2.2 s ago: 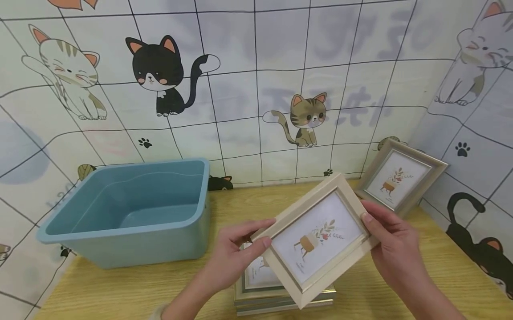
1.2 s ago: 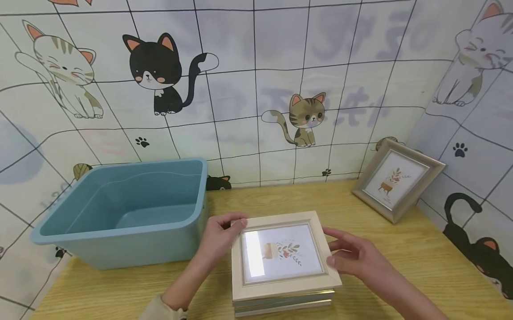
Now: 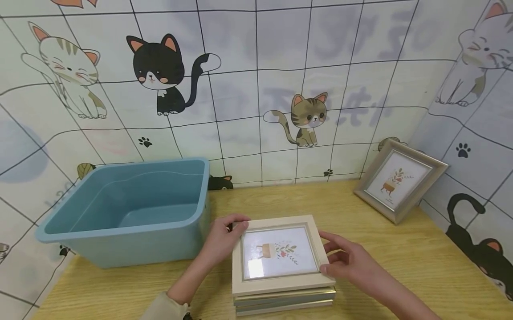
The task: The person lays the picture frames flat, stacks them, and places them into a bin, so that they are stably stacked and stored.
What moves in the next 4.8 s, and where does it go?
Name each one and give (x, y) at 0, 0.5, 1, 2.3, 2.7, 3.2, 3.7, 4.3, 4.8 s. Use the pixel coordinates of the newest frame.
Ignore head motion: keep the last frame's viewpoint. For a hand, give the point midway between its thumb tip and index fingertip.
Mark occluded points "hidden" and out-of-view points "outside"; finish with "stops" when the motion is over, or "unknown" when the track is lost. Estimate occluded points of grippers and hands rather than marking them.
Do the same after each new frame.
silver-gray picture frame: (398, 180) (398, 180) (398, 180) (398, 180) (398, 180) (398, 180) (397, 181) (393, 181) (383, 171)
left hand: (252, 224) (252, 225) (253, 224) (253, 223) (253, 224) (253, 224) (253, 224) (252, 223) (251, 202)
right hand: (323, 251) (324, 254) (326, 250) (419, 131) (428, 141) (425, 150) (423, 153) (422, 152) (429, 141)

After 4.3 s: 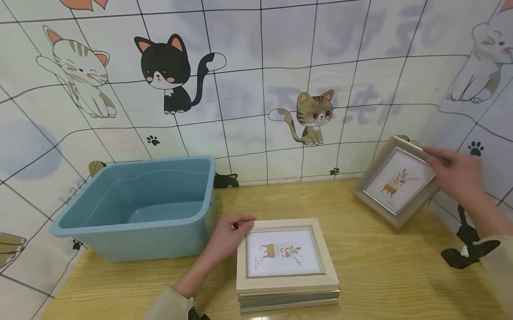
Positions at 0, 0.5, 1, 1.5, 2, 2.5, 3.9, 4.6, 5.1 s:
silver-gray picture frame: (399, 180) (389, 170) (348, 192) (311, 223) (304, 229) (302, 230) (302, 210) (290, 222) (284, 239)
left hand: (257, 221) (256, 200) (273, 194) (292, 195) (289, 199) (285, 203) (262, 202) (253, 196) (256, 209)
right hand: (432, 151) (438, 140) (394, 154) (351, 175) (343, 183) (340, 187) (347, 179) (334, 207) (328, 230)

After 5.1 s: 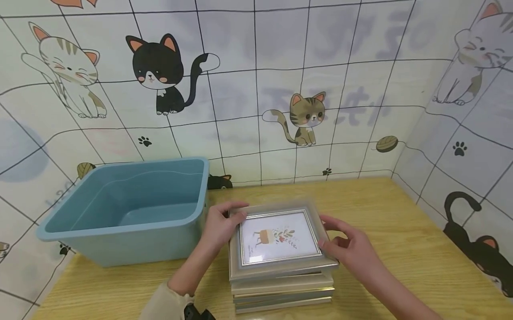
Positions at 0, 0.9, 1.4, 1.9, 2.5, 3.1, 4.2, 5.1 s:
blue plastic bin: (132, 212) (132, 212) (132, 212) (132, 212) (132, 212) (135, 212) (143, 207) (170, 203)
left hand: (250, 210) (251, 217) (250, 216) (245, 202) (153, 187) (77, 191) (80, 200) (109, 197)
right hand: (322, 229) (320, 244) (320, 242) (319, 204) (251, 182) (203, 186) (207, 180) (228, 175)

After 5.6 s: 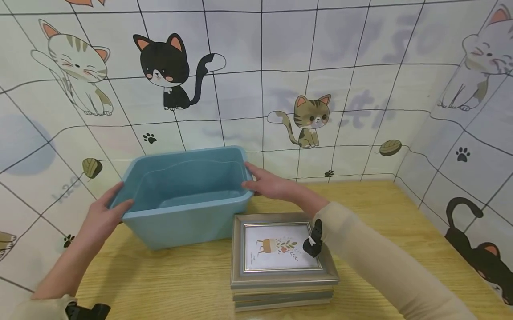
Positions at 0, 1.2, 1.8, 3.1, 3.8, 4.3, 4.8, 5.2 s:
blue plastic bin: (186, 197) (235, 189) (252, 188) (261, 186) stops
left hand: (128, 190) (179, 179) (198, 176) (203, 205) (237, 235) (243, 236) stops
right hand: (246, 171) (291, 169) (308, 168) (346, 197) (327, 233) (322, 237) stops

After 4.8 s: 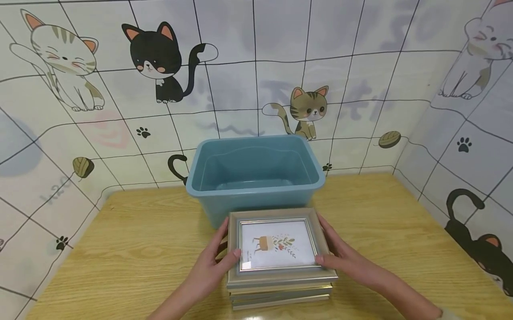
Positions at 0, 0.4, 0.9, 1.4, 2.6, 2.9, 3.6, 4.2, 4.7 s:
cream picture frame: (281, 288) (281, 288) (281, 288) (281, 288) (281, 296) (279, 294) (280, 291) (276, 270) (272, 241)
silver-gray picture frame: (278, 244) (278, 244) (278, 245) (277, 246) (280, 249) (280, 248) (279, 238) (276, 214) (271, 188)
stack of gold-edged and white picture frames: (281, 299) (281, 299) (281, 299) (281, 299) (280, 304) (279, 306) (281, 306) (278, 288) (273, 263)
left hand: (237, 232) (236, 233) (236, 233) (235, 234) (238, 235) (236, 232) (230, 222) (219, 197) (213, 172)
right hand: (318, 231) (318, 231) (319, 231) (320, 232) (326, 235) (326, 233) (333, 223) (336, 194) (332, 167)

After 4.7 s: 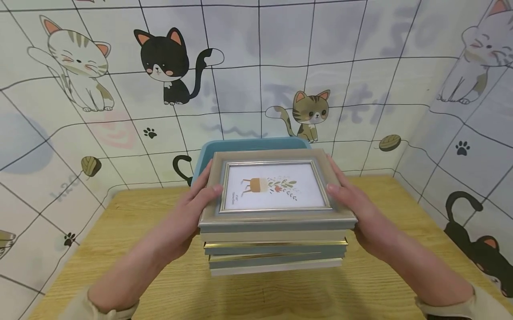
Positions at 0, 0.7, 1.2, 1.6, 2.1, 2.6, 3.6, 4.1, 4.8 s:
cream picture frame: (275, 236) (265, 195) (265, 178) (262, 166) (258, 159) (252, 169) (258, 177) stops
silver-gray picture frame: (274, 187) (264, 155) (263, 143) (261, 135) (258, 132) (254, 142) (256, 149) stops
stack of gold-edged and white picture frames: (276, 258) (267, 217) (266, 200) (265, 186) (260, 178) (254, 180) (259, 185) hidden hidden
left hand: (219, 170) (218, 143) (222, 133) (224, 127) (224, 124) (223, 136) (235, 147) stops
right hand: (333, 167) (317, 135) (311, 126) (306, 119) (296, 119) (290, 131) (287, 142) stops

